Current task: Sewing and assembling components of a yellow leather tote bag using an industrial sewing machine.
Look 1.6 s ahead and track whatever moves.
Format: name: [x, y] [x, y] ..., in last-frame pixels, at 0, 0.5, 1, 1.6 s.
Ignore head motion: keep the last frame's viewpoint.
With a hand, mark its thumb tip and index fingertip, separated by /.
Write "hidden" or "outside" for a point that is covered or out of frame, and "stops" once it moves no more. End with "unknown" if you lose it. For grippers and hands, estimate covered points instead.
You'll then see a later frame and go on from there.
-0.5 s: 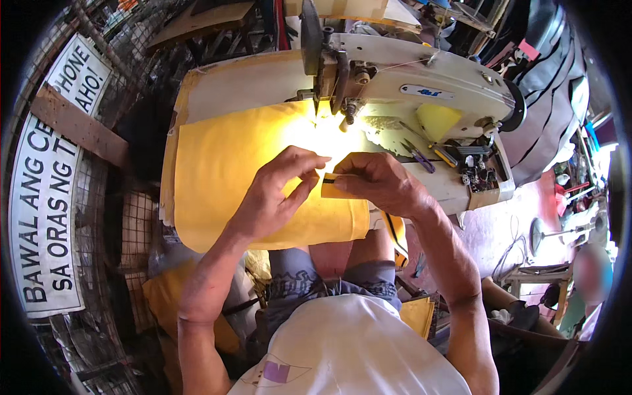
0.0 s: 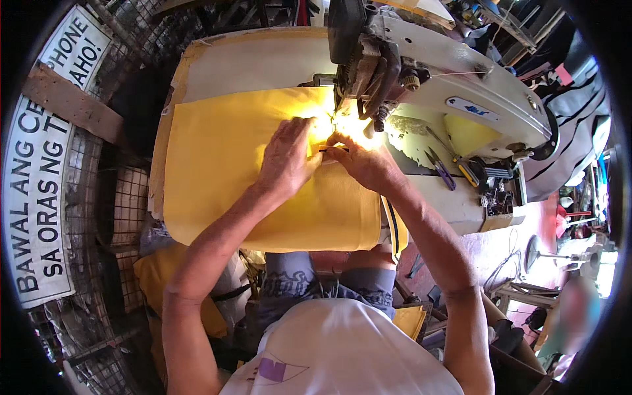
left hand: [320, 152]/[317, 127] [325, 169]/[326, 158] [319, 174]/[324, 164] [321, 169]/[321, 161]
right hand: [332, 153]/[334, 149] [341, 161]/[344, 147] [349, 179]/[341, 163] [357, 179]/[350, 167]

